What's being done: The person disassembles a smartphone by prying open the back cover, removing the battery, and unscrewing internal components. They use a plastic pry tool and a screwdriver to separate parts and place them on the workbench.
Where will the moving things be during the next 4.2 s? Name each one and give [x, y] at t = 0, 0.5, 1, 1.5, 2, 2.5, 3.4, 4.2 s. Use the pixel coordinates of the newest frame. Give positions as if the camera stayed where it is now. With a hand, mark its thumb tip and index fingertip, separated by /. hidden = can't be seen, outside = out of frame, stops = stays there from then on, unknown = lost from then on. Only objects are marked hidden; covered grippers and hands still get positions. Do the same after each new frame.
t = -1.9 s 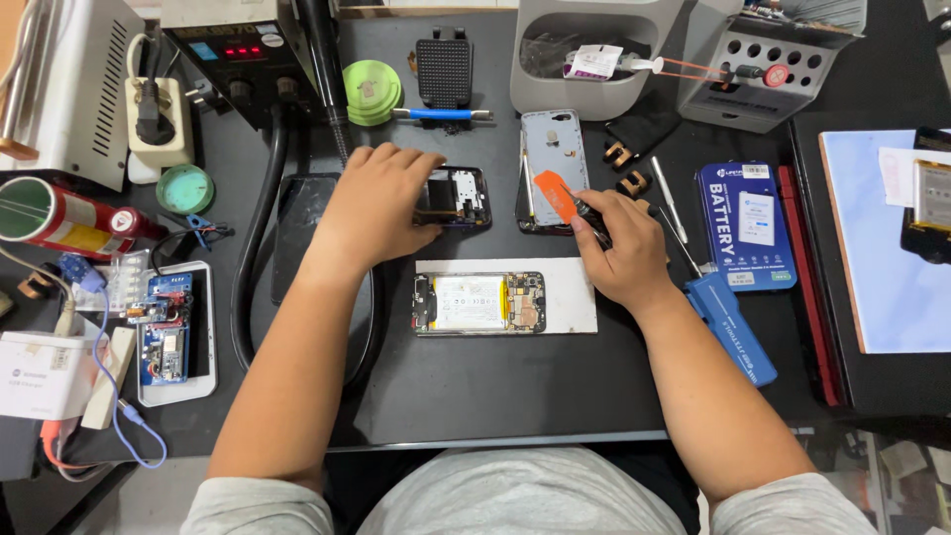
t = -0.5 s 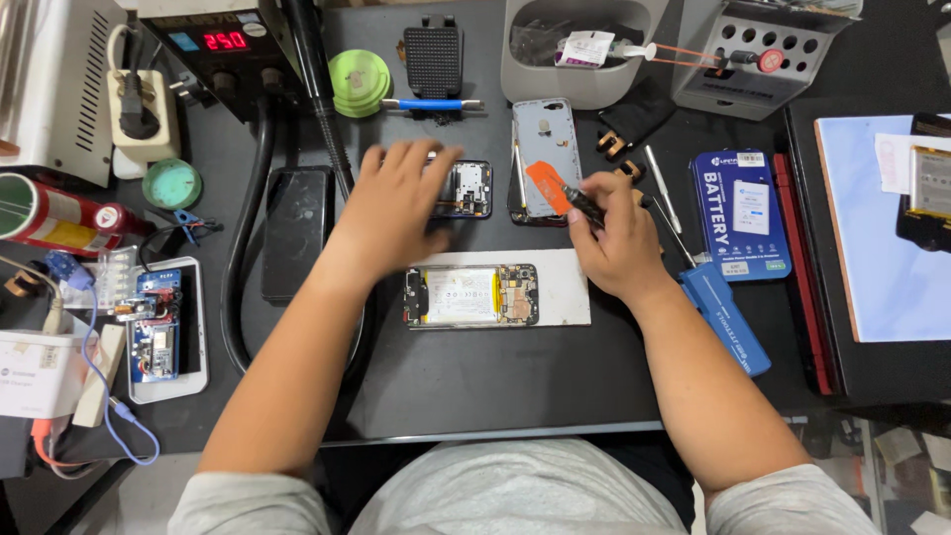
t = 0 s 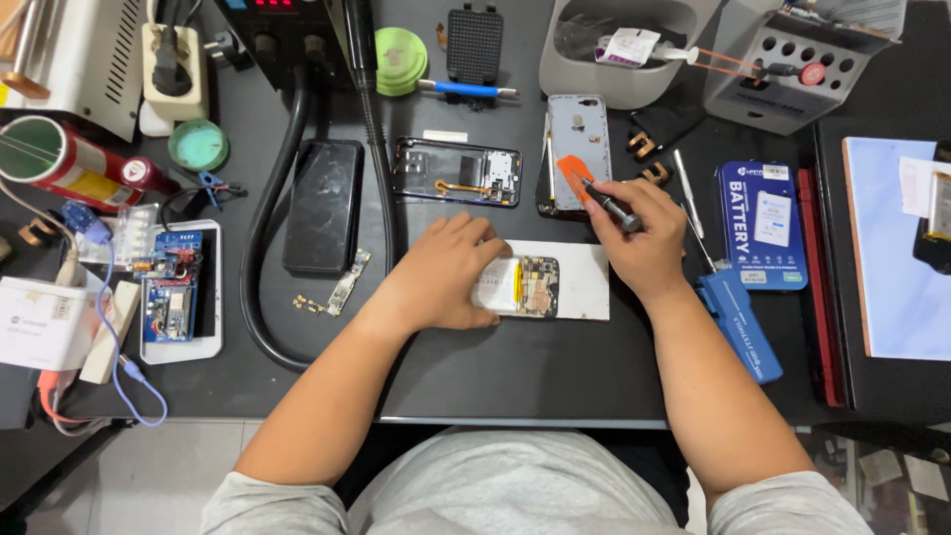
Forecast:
opened smartphone with exposed battery: [496, 285] [466, 214] [430, 196] [432, 201] [436, 201] [438, 195] [487, 148] [501, 154]
black precision screwdriver: [612, 208] [587, 225] [586, 230] [626, 234] [626, 240] [633, 241] [630, 258] [630, 258]
left hand: [490, 322]/[502, 253] [494, 249]/[471, 193] [416, 178]/[437, 162] [416, 182]/[433, 167] [427, 184]/[435, 169] [428, 179]/[435, 164] [484, 171]/[488, 117] [470, 179]/[503, 123]
right hand: [590, 202]/[598, 185] [574, 229]/[578, 200] [585, 243]/[584, 217] [623, 258]/[636, 226] [623, 265]/[622, 233] [624, 260]/[630, 229] [519, 234]/[533, 200] [536, 233]/[547, 206]

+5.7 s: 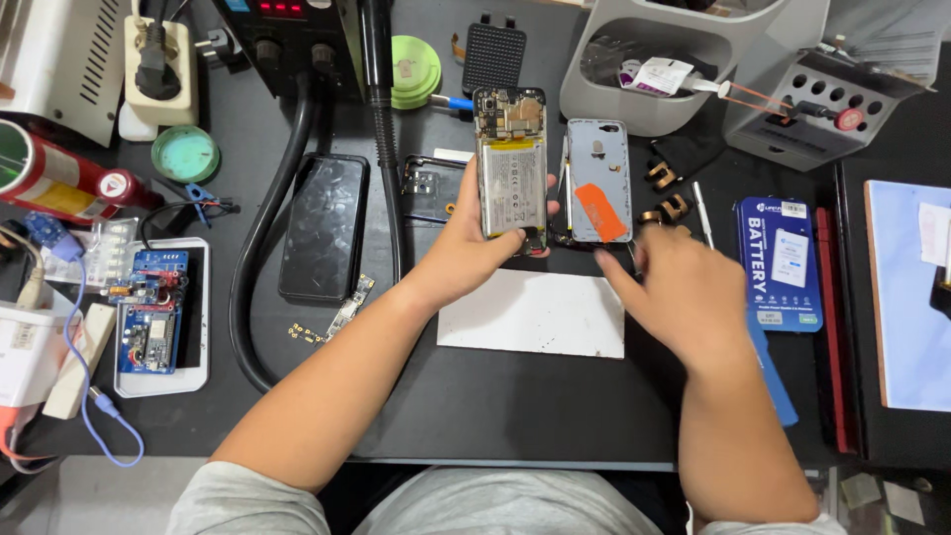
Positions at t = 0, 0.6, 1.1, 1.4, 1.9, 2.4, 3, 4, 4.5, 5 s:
opened smartphone with exposed battery: [513, 171] [499, 166] [473, 150] [461, 146] [463, 145] [458, 145] [458, 147] [473, 147] [490, 154] [496, 157]
black precision screwdriver: hidden [625, 248] [603, 237] [599, 214] [593, 213] [626, 211] [653, 203] [555, 247] stops
grey phone back cover: [599, 180] [595, 174] [556, 175] [556, 175] [556, 175] [557, 178] [588, 174] stops
left hand: [518, 235]/[505, 139] [502, 213]/[495, 136] [485, 193]/[469, 125] [475, 183]/[459, 120] [478, 181]/[461, 119] [473, 179]/[454, 119] [463, 172]/[450, 114] [484, 212]/[462, 119] [495, 214]/[483, 128] [497, 215]/[484, 129]
right hand: [602, 266]/[641, 268] [625, 261]/[629, 243] [599, 246]/[603, 231] [588, 221]/[604, 217] [553, 227]/[588, 239] [584, 224]/[620, 235] [624, 209]/[647, 222] [541, 253]/[554, 231] stops

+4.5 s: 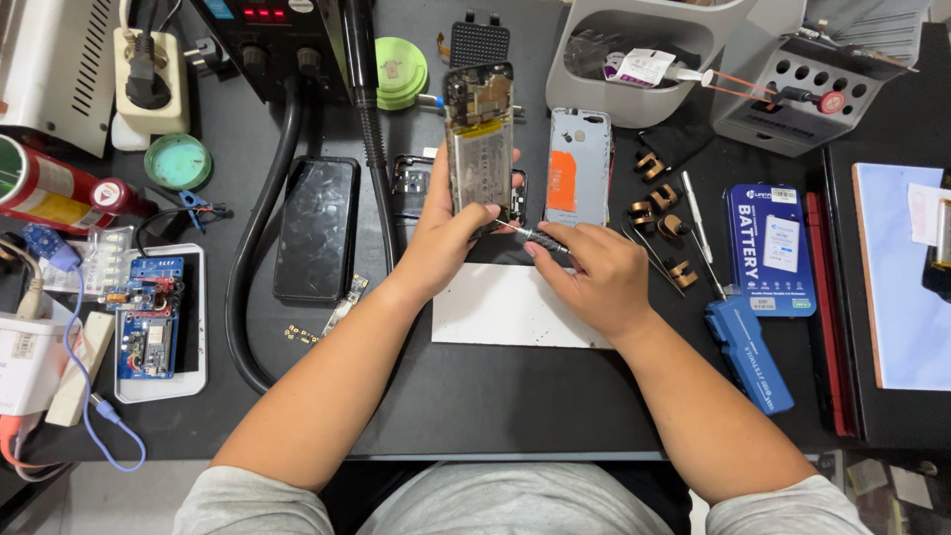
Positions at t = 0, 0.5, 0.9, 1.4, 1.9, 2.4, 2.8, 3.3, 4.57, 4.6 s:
opened smartphone with exposed battery: [481, 152] [487, 154] [480, 153] [484, 154] [496, 159] stops
left hand: [488, 211]/[473, 126] [490, 212]/[475, 127] [487, 208]/[476, 128] [489, 210]/[478, 127] [494, 215]/[483, 133] [463, 170]/[490, 135] [463, 169]/[491, 137] [463, 171]/[490, 135] [469, 169]/[493, 136] [471, 172]/[495, 138]

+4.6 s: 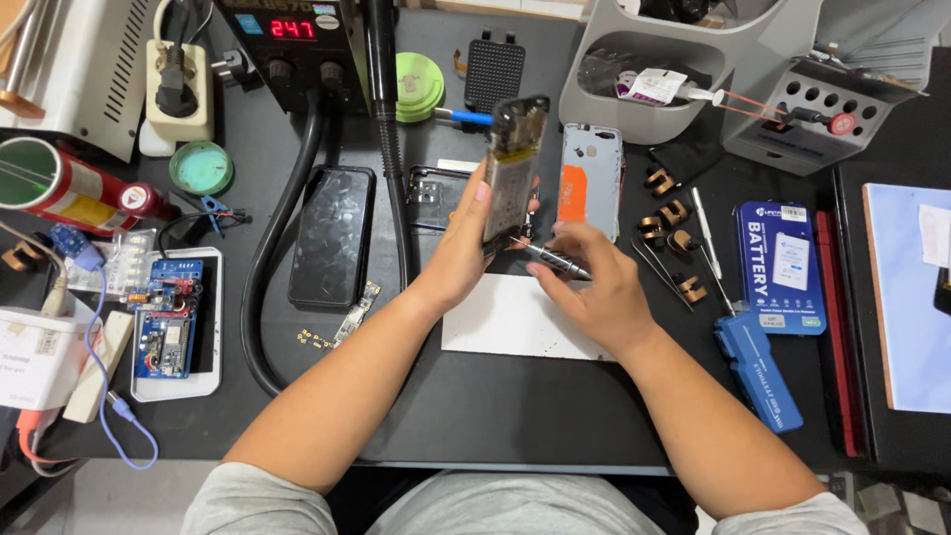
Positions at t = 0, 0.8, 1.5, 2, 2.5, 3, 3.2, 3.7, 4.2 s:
left hand: [483, 183]/[506, 151] [490, 195]/[513, 160] [477, 188]/[502, 153] [484, 193]/[510, 158] [485, 192]/[508, 156] [479, 187]/[505, 152] [474, 185]/[500, 150] [471, 181]/[497, 147] [463, 175]/[499, 152]

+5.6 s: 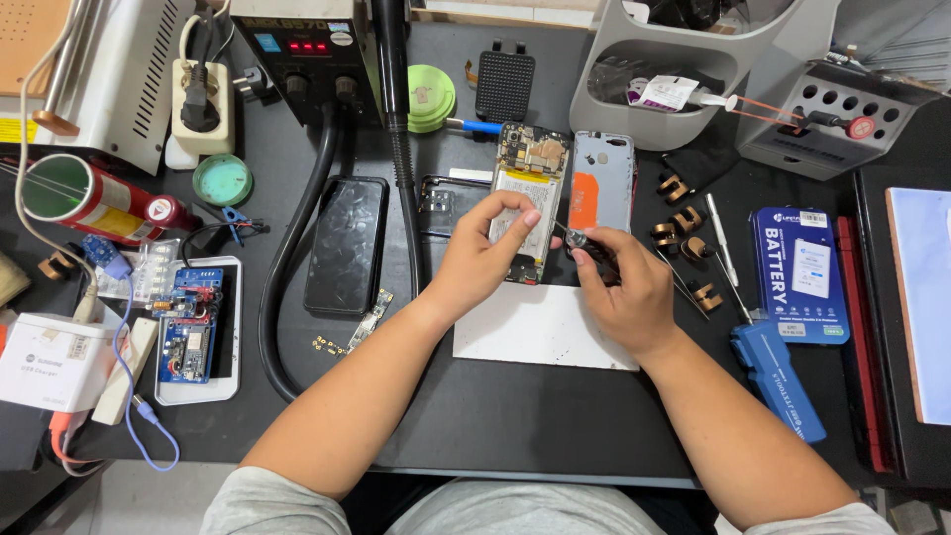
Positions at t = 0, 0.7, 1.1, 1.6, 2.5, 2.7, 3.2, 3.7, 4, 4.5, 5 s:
opened smartphone with exposed battery: [526, 201] [548, 215] [547, 211] [546, 208] [543, 208] [540, 207] [534, 205] [526, 202] [482, 177] [490, 183] [492, 184]
left hand: [533, 219]/[538, 216] [555, 250]/[556, 242] [556, 242]/[556, 236] [558, 236]/[557, 229] [553, 236]/[551, 229] [551, 234]/[549, 228] [542, 232]/[542, 226] [520, 201]/[524, 178] [476, 174]/[425, 127] [475, 180]/[441, 136] [471, 178]/[446, 138]
right hand: [578, 253]/[593, 233] [575, 259]/[585, 235] [576, 261]/[592, 240] [571, 262]/[585, 239] [563, 262]/[577, 237] [562, 259]/[574, 236] [558, 262]/[570, 237] [562, 255]/[574, 232] [580, 246]/[587, 229] [563, 255]/[579, 231] [558, 262]/[559, 255]

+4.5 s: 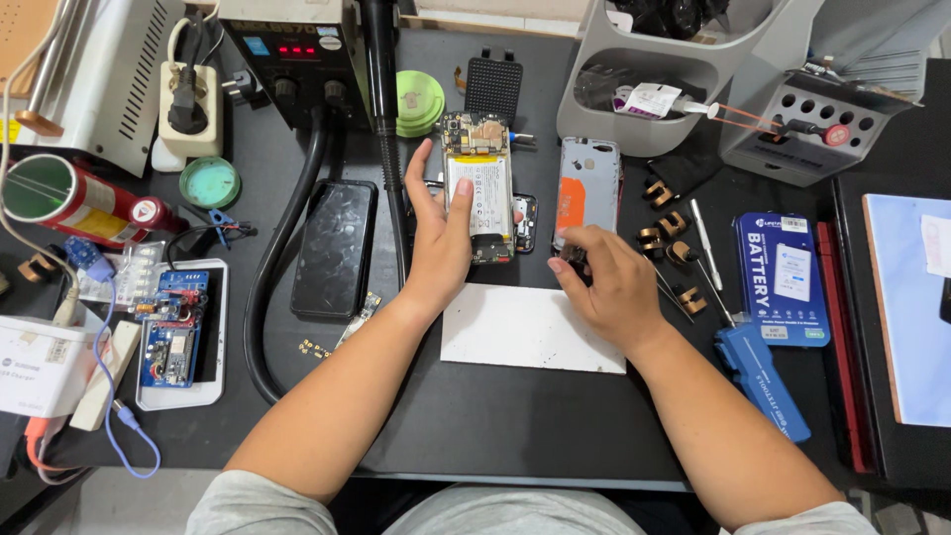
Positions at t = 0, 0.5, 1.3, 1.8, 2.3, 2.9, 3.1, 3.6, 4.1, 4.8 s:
black precision screwdriver: [574, 254] [570, 263] [565, 275] hidden hidden hidden hidden hidden hidden hidden
left hand: [465, 185]/[431, 142] [460, 183]/[435, 143] [465, 184]/[450, 148] stops
right hand: [552, 260]/[567, 236] [546, 267]/[548, 259] [542, 279]/[548, 260] [548, 276]/[549, 267] [549, 281]/[550, 272] [553, 282]/[552, 275] [557, 279]/[554, 271] [561, 285]/[552, 276] [562, 282]/[554, 275] [574, 276]/[570, 263]

